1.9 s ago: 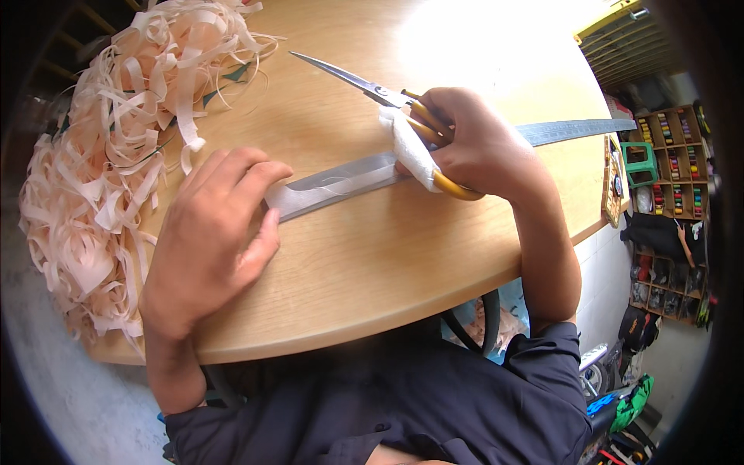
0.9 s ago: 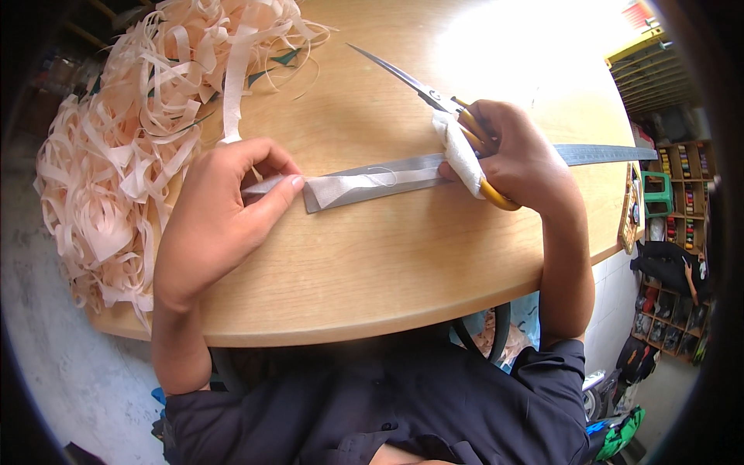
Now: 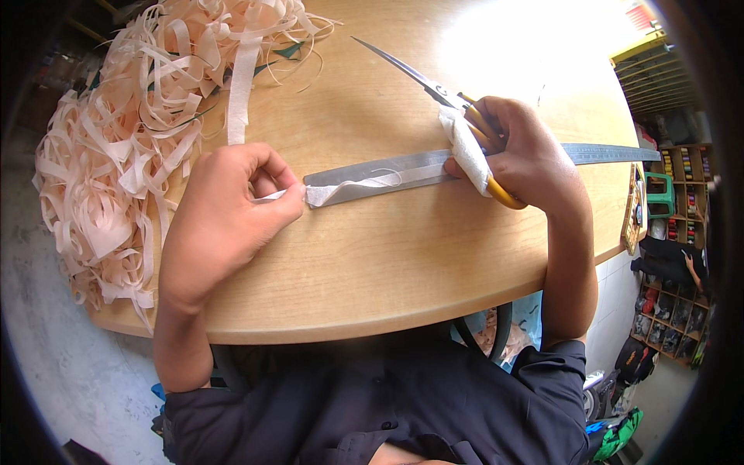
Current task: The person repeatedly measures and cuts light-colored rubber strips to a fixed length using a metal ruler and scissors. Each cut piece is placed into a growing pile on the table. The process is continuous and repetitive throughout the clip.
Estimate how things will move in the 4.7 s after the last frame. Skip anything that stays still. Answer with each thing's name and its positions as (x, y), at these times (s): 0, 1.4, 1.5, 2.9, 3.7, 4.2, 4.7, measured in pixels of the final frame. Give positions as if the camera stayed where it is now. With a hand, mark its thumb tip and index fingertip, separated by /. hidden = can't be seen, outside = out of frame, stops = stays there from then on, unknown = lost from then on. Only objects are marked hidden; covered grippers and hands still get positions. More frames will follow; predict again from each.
yellow-handled scissors with white wrap: (453, 107) (428, 218) (431, 227) (412, 218) (414, 214) (470, 128) (475, 89)
pale rubber strip with wide end: (367, 184) (314, 88) (310, 86) (340, 110) (325, 106) (327, 91) (342, 93)
left hand: (299, 191)/(285, 190) (271, 116)/(272, 132) (267, 112)/(269, 128) (297, 128)/(303, 137) (300, 123)/(302, 129) (260, 138)/(240, 135) (311, 96)/(309, 79)
right hand: (440, 171)/(468, 117) (453, 268)/(453, 267) (449, 273)/(453, 274) (408, 278)/(434, 267) (416, 281)/(430, 256) (445, 165)/(448, 187) (466, 128)/(469, 123)

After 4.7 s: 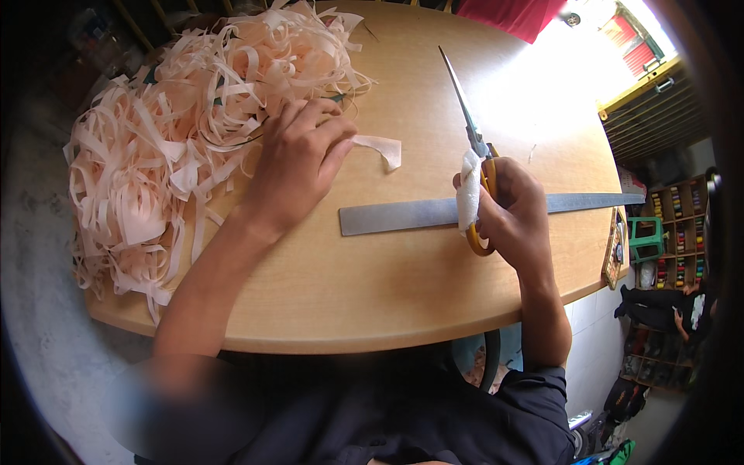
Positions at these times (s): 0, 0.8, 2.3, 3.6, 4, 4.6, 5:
yellow-handled scissors with white wrap: (478, 149) (478, 148) (540, 361) (594, 223) (499, 127) (464, 102) (470, 106)
pale rubber strip with wide end: (372, 143) (352, 148) hidden hidden hidden hidden hidden
narrow pale rubber strip: hidden hidden hidden (303, 138) (134, 124) (120, 146) (98, 172)
left hand: (346, 142)/(347, 127) (335, 128)/(337, 133) (145, 92)/(156, 125) (281, 143)/(279, 134) (64, 122)/(74, 115) (45, 149)/(59, 127) (15, 217)/(25, 198)
right hand: (468, 181)/(470, 177) (444, 189)/(462, 173) (533, 362)/(534, 365) (589, 229)/(588, 221) (508, 142)/(520, 128) (467, 110)/(465, 87) (292, 97)/(280, 66)

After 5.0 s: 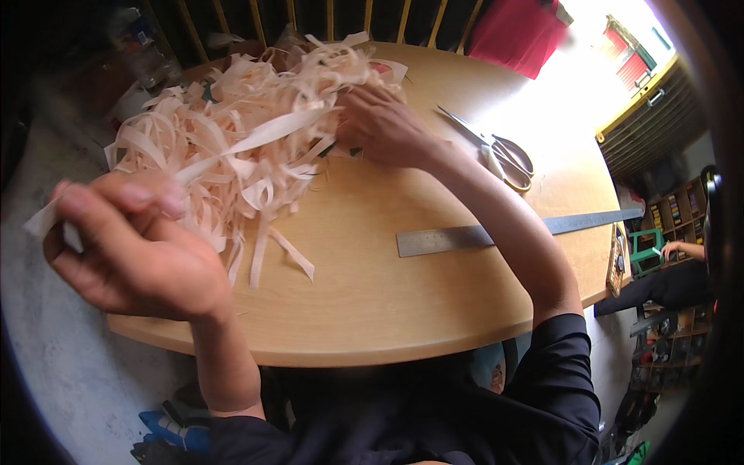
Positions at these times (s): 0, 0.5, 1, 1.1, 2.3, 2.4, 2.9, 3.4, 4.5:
narrow pale rubber strip: (186, 174) (318, 179) (403, 189) (407, 192) (410, 219) (407, 217) (425, 207) (424, 203) (409, 239)
pile of pale rubber strips: (238, 145) (253, 133) (252, 142) stops
left hand: (69, 198)/(82, 181) (191, 148)/(177, 129) (389, 194)/(391, 184) (395, 200)/(397, 184) (344, 240)/(337, 226) (343, 238)/(336, 223) (386, 231)/(393, 203) (378, 229)/(383, 215) (330, 263)/(345, 245)
right hand: (340, 133)/(328, 102) (396, 99)/(385, 78) (408, 185)/(415, 213) (415, 191)/(423, 215) (502, 214)/(511, 198) (540, 304)/(541, 279) (499, 274)/(493, 264) (456, 202)/(462, 198) (458, 229)/(468, 226)

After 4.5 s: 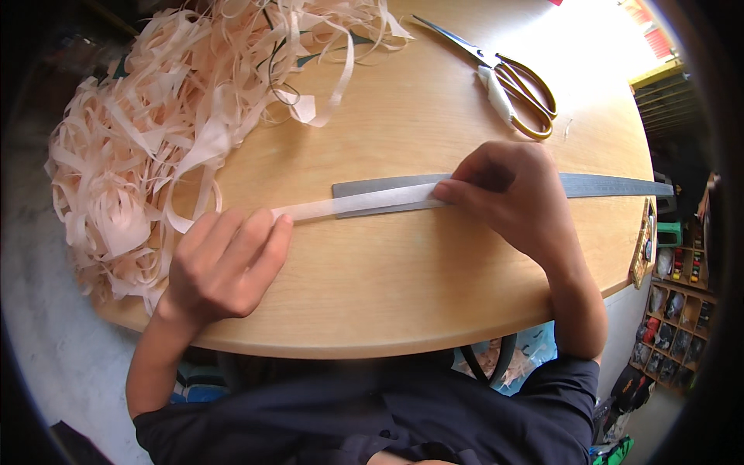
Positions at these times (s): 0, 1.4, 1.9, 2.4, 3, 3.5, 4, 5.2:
narrow pale rubber strip: (366, 201) (427, 196) (398, 205) (389, 213) (392, 207) (398, 207) (418, 217) (400, 200)
left hand: (264, 237)/(275, 216) (386, 253)/(412, 205) (404, 273)/(430, 208) (411, 278)/(440, 208) (413, 271)/(449, 203) (422, 262)/(449, 204) (354, 271)/(374, 218) (298, 242)/(318, 207)
right hand: (443, 184)/(460, 180) (468, 171)/(483, 176) (523, 168)/(524, 151) (488, 222)/(493, 194) (488, 216)/(494, 192) (485, 213)/(480, 188) (490, 219)/(472, 193) (496, 212)/(477, 190)

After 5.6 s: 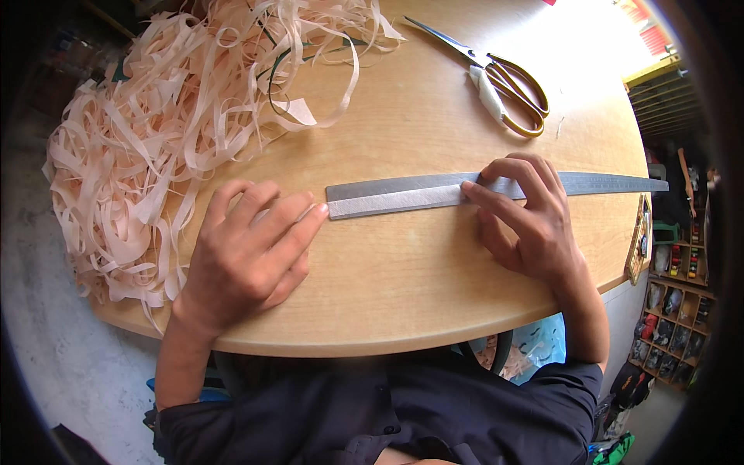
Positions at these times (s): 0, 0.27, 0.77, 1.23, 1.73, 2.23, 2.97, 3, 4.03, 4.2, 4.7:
yellow-handled scissors with white wrap: (488, 67) (488, 67) (488, 67) (488, 67) (488, 67) (488, 67) (488, 74) (487, 74) (448, 215) (450, 214) (444, 206)
narrow pale rubber strip: (393, 200) (393, 200) (393, 194) (393, 196) (391, 195) (392, 194) (399, 185) (400, 180) (350, 65) (367, 67) (367, 60)
left hand: (294, 247)/(313, 210) (294, 249)/(314, 209) (309, 214)/(310, 204) (319, 217)/(313, 209) (315, 211)/(307, 204) (309, 214)/(310, 203) (322, 207)/(316, 193) (325, 202)/(320, 188) (319, 87)/(303, 76) (338, 94)/(324, 81) (335, 90)/(329, 83)
right hand: (486, 210)/(469, 187) (488, 210)/(470, 188) (487, 210)/(470, 188) (486, 209)/(469, 188) (483, 209)/(469, 190) (485, 211)/(469, 190) (517, 113)/(522, 95) (511, 109)/(516, 91) (438, 263)/(445, 254) (446, 253)/(440, 259) (440, 243)/(430, 258)

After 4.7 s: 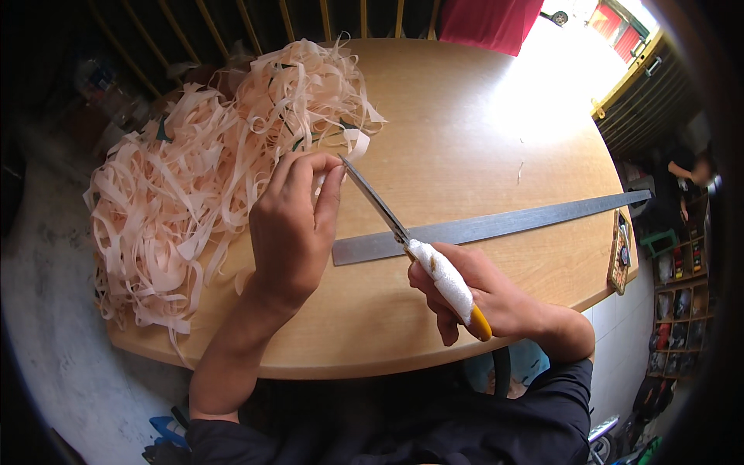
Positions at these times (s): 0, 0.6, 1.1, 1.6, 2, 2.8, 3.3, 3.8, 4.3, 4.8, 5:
yellow-handled scissors with white wrap: (412, 245) (411, 245) (408, 245) (412, 245) (418, 245) (448, 190) (489, 147) (485, 156) (486, 164) stops
narrow pale rubber strip: (357, 144) (370, 160) (377, 159) (355, 161) (390, 166) (378, 189) (378, 189) (378, 189) (370, 202) (660, 278) hidden
long pale rubber strip: hidden hidden hidden hidden hidden (306, 218) (327, 171) (320, 163) (323, 169) (346, 189) (349, 198)
left hand: (335, 170)/(331, 164) (336, 174)/(330, 169) (338, 179)/(330, 174) (339, 178)/(331, 173) (357, 191)/(351, 182) (291, 194)/(290, 189) (346, 214)/(346, 198) (308, 193)/(317, 173) (298, 195)/(317, 174) (346, 197)/(350, 190) (354, 207)/(367, 201)
right hand: (412, 272)/(412, 291) (410, 278)/(409, 291) (412, 274)/(420, 290) (407, 269)/(408, 291) (406, 264)/(423, 292) (427, 224)/(454, 235) (492, 166)/(508, 157) (498, 172)/(503, 158) (421, 202)/(409, 184) (630, 299)/(626, 289) (559, 358)/(555, 364)

